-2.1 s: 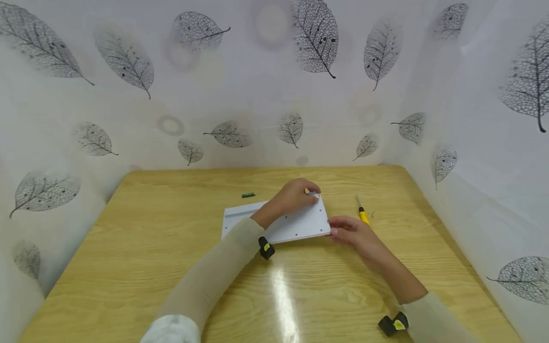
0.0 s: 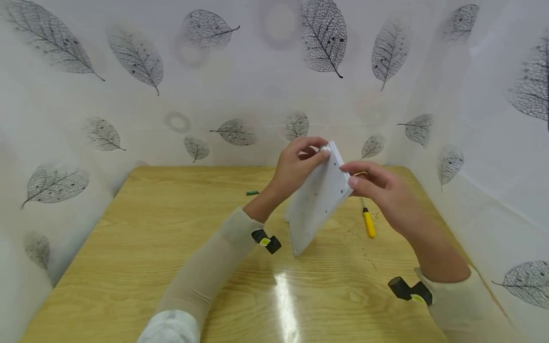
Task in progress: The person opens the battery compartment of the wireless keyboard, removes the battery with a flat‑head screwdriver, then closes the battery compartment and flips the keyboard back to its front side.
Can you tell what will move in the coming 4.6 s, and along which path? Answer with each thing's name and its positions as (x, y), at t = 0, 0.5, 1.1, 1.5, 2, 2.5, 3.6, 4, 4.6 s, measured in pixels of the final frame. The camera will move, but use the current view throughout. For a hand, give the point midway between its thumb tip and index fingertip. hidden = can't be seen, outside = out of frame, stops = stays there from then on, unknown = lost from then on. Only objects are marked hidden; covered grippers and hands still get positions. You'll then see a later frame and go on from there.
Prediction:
white wireless keyboard: (318, 199) (321, 197) (311, 199) (302, 199) (293, 202) (281, 203) (272, 214) (269, 219) (267, 223)
left hand: (327, 148) (323, 148) (310, 146) (300, 148) (285, 159) (262, 173) (222, 208) (215, 219) (211, 227)
right hand: (346, 175) (340, 173) (326, 178) (310, 183) (293, 192) (282, 198) (267, 211) (273, 216) (292, 223)

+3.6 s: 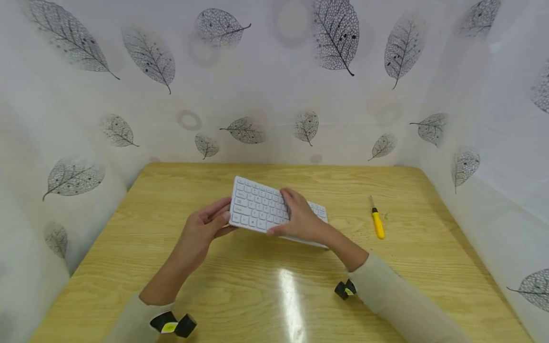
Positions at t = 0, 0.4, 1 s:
left hand: (230, 205) (224, 216) (220, 224)
right hand: (275, 209) (281, 214) (300, 221)

